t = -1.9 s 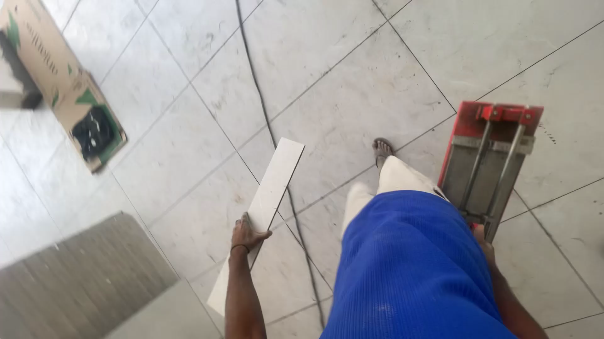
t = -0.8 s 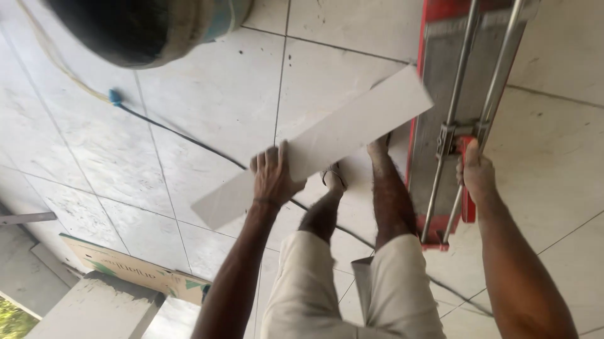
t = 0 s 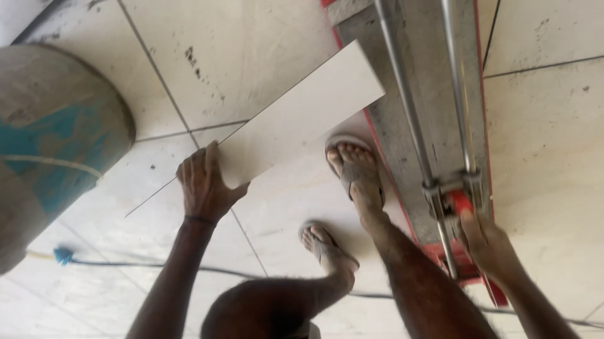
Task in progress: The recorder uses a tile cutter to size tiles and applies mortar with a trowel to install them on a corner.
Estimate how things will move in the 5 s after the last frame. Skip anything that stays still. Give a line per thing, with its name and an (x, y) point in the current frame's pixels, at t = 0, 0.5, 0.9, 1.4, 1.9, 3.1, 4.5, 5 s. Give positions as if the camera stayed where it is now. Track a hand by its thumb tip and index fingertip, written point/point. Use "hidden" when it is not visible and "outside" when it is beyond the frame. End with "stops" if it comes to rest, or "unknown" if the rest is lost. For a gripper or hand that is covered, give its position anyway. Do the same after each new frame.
long white tile strip with ribbed brown back: (264, 141) (313, 86) (367, 56) (377, 46) (390, 33) (365, 36) (264, 124) (236, 169)
red manual tile cutter: (429, 132) (419, 125) (420, 125) (423, 114) (406, 66) (400, 39) (402, 107) (402, 107)
left hand: (246, 181)/(214, 142) (288, 129)/(271, 74) (338, 94)/(328, 31) (357, 90)/(344, 30) (361, 82)/(343, 25) (348, 57)/(345, 27) (306, 136)/(300, 79) (277, 208)/(204, 156)
right hand: (466, 213)/(464, 235) (463, 214)/(463, 237) (465, 220)/(466, 238) (446, 185)/(459, 196) (416, 109)/(435, 99) (411, 89)/(433, 79) (490, 170)/(504, 173) unknown

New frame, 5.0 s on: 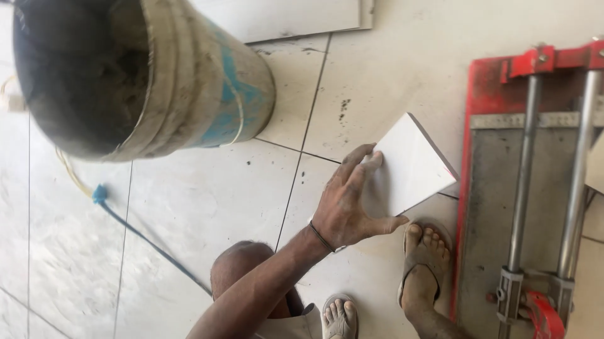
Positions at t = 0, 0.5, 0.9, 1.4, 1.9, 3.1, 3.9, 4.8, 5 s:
long white tile strip with ribbed brown back: (396, 179) (295, 162) (222, 186) (91, 321) outside outside outside outside outside
short white tile offcut: (595, 162) (494, 123) (365, 130) (346, 126) stops
wooden-handled trowel: hidden hidden hidden hidden hidden outside (80, 74) (96, 128) (31, 119)
left hand: (406, 228)/(381, 157) (325, 194)/(269, 138) (261, 213)/(207, 186) outside/(32, 292) unknown

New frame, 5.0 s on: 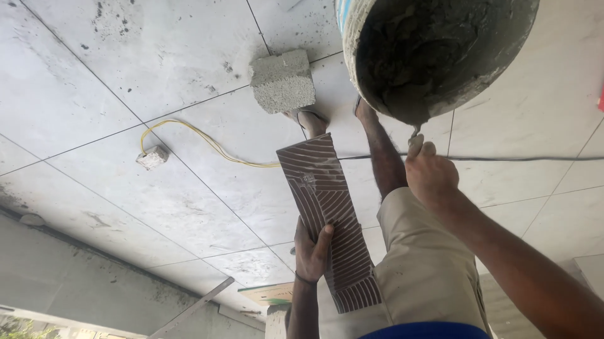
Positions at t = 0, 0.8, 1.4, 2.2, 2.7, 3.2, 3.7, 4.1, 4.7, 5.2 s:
long white tile strip with ribbed brown back: (327, 224) (323, 224) (322, 196) (391, 171) (413, 189) (336, 162) (319, 192) (317, 167) (422, 114) (464, 118)
wooden-handled trowel: (412, 113) (434, 85) (420, 102) (484, 77) (475, 145) (454, 66) (422, 83) (395, 89) (467, 135) (510, 79)
left hand: (330, 223)/(325, 211) (323, 223)/(317, 209) (322, 195)/(315, 189) (387, 154)/(377, 150) (417, 164)/(413, 159) (331, 165)/(329, 152) (314, 191)/(312, 188) (298, 158)/(304, 156) (409, 61)/(410, 79) (453, 62)/(456, 76)
right hand: (422, 159)/(428, 136) (453, 133)/(460, 115) (440, 138)/(446, 119) (447, 106)/(460, 110) (471, 122)/(481, 118) (471, 102)/(493, 83) (435, 112)/(452, 99) (403, 118)/(406, 135) (451, 113)/(462, 104) (481, 118)/(494, 108)

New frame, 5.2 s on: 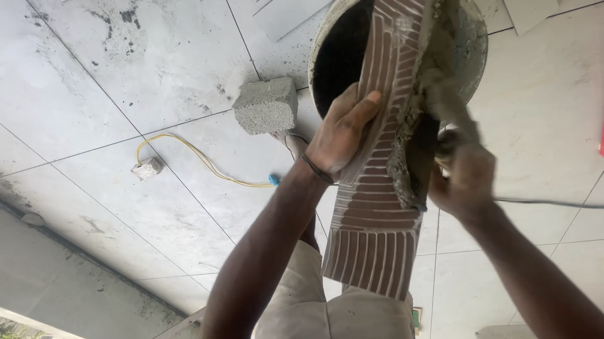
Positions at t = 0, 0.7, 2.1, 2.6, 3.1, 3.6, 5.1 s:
long white tile strip with ribbed brown back: (389, 146) (376, 139) (370, 109) (354, 119) (344, 122) (351, 142) (320, 198)
wooden-handled trowel: (451, 113) (449, 173) (413, 194) (429, 221) (447, 250) (441, 138) (385, 140)
left hand: (371, 93)/(382, 106) (353, 88)/(365, 99) (331, 37)/(338, 38) (322, 57)/(337, 46) (311, 66)/(329, 64) (324, 110)/(339, 113) (295, 182)/(306, 152)
right hand: (427, 149)/(438, 139) (460, 205)/(463, 181) (421, 210)/(425, 198) unknown

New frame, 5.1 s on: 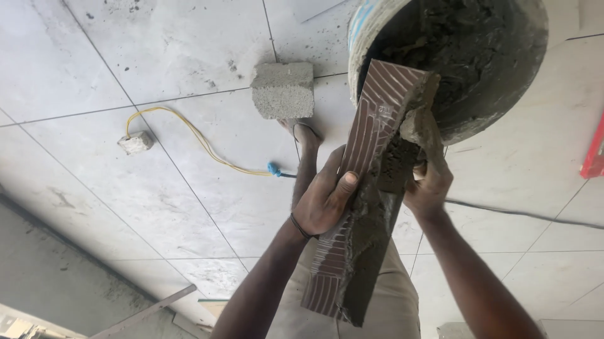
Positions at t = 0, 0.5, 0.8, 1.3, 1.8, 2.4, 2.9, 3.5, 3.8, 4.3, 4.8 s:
long white tile strip with ribbed brown back: (370, 193) (385, 188) (381, 191) (394, 198) (399, 204) (393, 212) (379, 184) (388, 144) (393, 133) (400, 122) (396, 106)
wooden-handled trowel: (425, 139) (456, 174) (499, 122) (474, 164) (482, 170) (497, 156) (460, 184) (497, 170) (445, 169) (443, 231) (479, 192)
left hand: (350, 173)/(353, 143) (364, 166)/(366, 136) (365, 178)/(364, 145) (382, 178)/(378, 147) (390, 174)/(387, 149) (388, 182)/(387, 154) (372, 154)/(369, 127) (371, 107)/(375, 90) (380, 87)/(366, 68) (377, 59)/(370, 44) (351, 45)/(338, 28)
right hand: (400, 156)/(424, 137) (466, 164)/(486, 168) (496, 160)/(506, 160) (446, 190)/(461, 185) (482, 213)/(495, 207) (499, 189)/(509, 190) (485, 212)/(499, 213) (487, 195)/(498, 193) (463, 203)/(469, 192) (433, 231)/(452, 220) (507, 235)/(521, 235)

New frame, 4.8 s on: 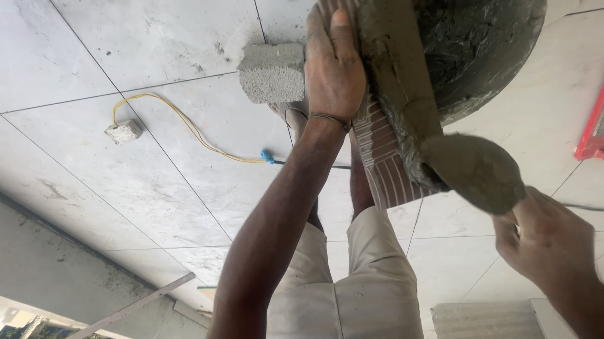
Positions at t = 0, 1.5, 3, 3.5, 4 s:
long white tile strip with ribbed brown back: (392, 85) (279, 155) hidden outside outside
wooden-handled trowel: (477, 175) (445, 132) hidden hidden hidden
left hand: (344, 17)/(331, 1) (229, 137)/(238, 122) outside outside outside
right hand: (503, 218)/(517, 218) (458, 196)/(462, 165) unknown

